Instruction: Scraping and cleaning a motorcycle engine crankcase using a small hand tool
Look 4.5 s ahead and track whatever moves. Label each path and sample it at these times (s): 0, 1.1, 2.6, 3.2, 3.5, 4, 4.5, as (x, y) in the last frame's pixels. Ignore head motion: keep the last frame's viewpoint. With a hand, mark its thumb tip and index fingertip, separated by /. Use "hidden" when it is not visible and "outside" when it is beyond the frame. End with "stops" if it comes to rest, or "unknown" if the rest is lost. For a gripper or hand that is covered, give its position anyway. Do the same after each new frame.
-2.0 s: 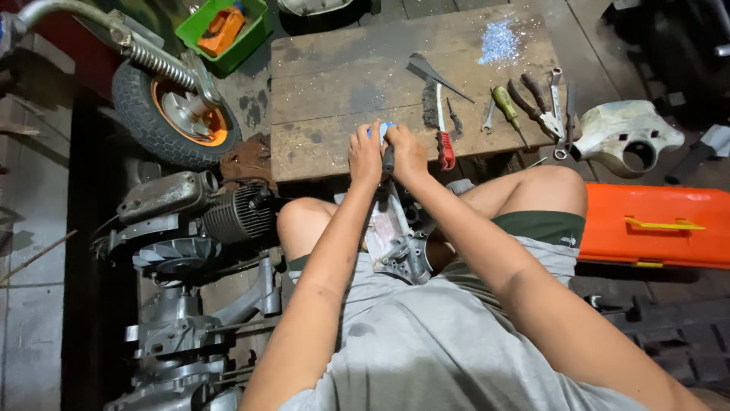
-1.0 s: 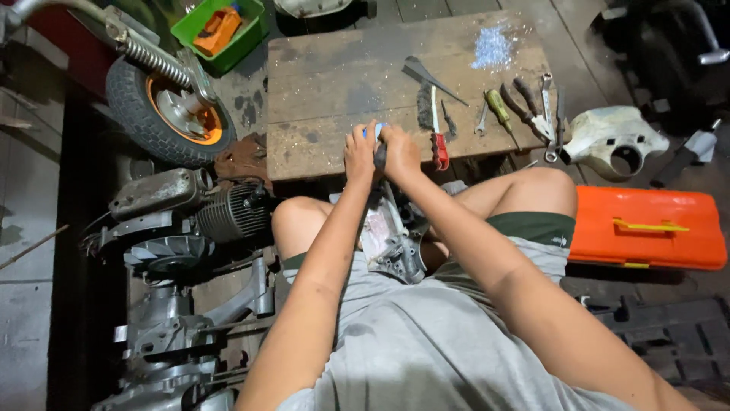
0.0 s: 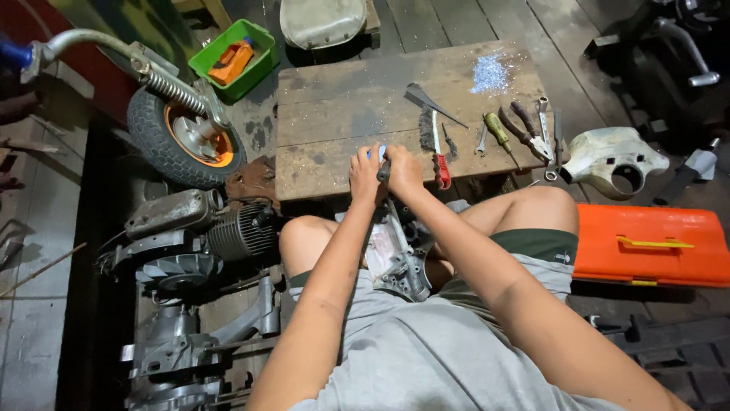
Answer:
black-handled scraping tool: (383, 172) (391, 173) (393, 194) (392, 192) (388, 187) (391, 184) (405, 181)
right hand: (384, 162)/(387, 159) (386, 162)/(388, 161) (387, 174)/(392, 173) stops

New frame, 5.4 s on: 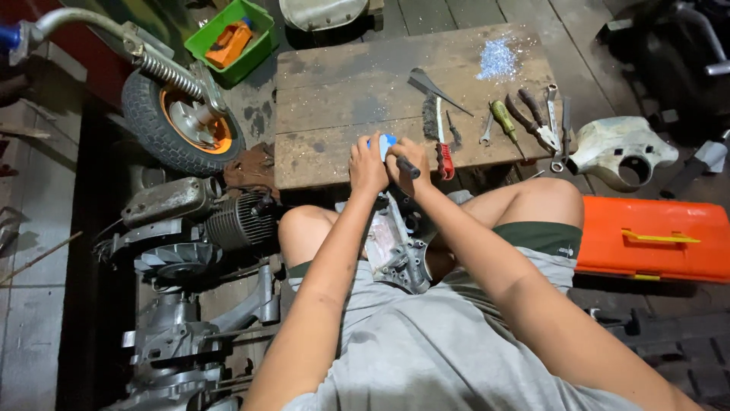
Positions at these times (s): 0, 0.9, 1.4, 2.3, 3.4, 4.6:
black-handled scraping tool: (406, 166) (401, 173) (397, 175) (391, 180) (389, 184) (387, 186)

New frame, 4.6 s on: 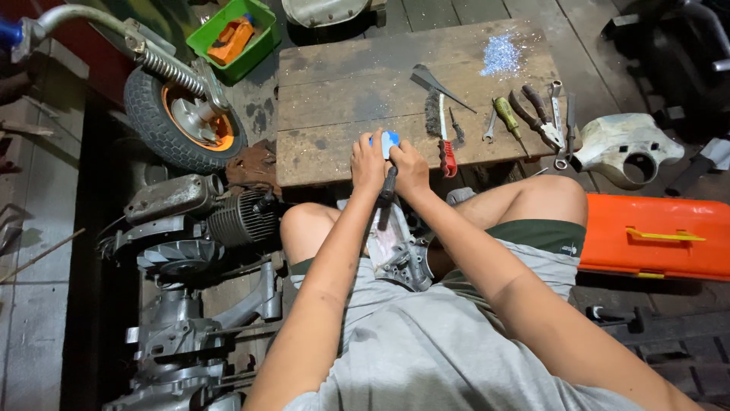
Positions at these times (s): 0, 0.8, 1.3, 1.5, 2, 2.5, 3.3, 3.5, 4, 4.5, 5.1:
black-handled scraping tool: (389, 183) (388, 183) (388, 182) (388, 182) (388, 181) (387, 182) (388, 182) (388, 181) (394, 173) (398, 159) (401, 159)
right hand: (391, 163)/(394, 163) (389, 164)/(394, 163) (389, 163)/(394, 163) (389, 163)/(395, 163) (389, 163)/(395, 162) (389, 164)/(394, 162) (389, 163)/(394, 162) (388, 163)/(394, 162) (386, 157)/(391, 159) (391, 150)/(392, 152) (395, 152)/(393, 146)

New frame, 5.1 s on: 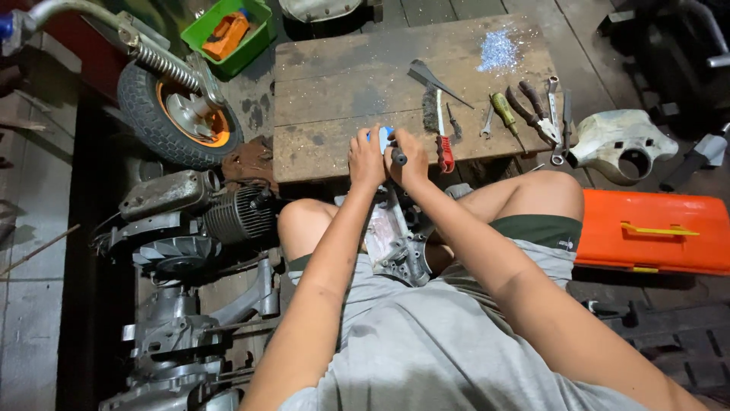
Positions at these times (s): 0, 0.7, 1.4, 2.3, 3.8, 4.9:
black-handled scraping tool: (398, 154) (397, 163) (392, 170) (390, 171) (404, 156) (391, 174)

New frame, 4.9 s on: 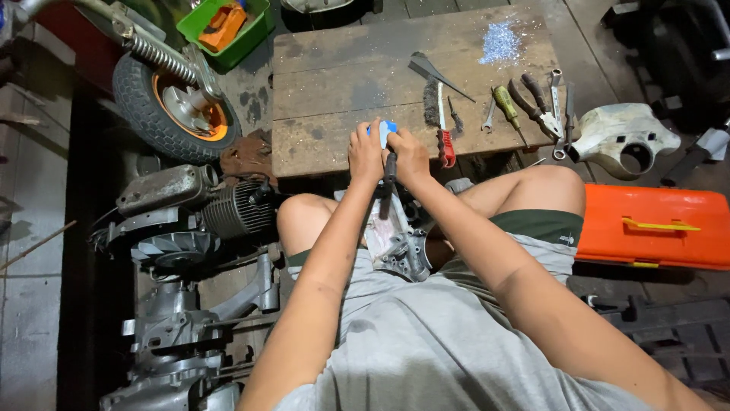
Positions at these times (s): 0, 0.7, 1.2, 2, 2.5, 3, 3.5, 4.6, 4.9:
black-handled scraping tool: (390, 168) (389, 169) (389, 168) (400, 157) (398, 151) (405, 152) (401, 158) (396, 164) (396, 164)

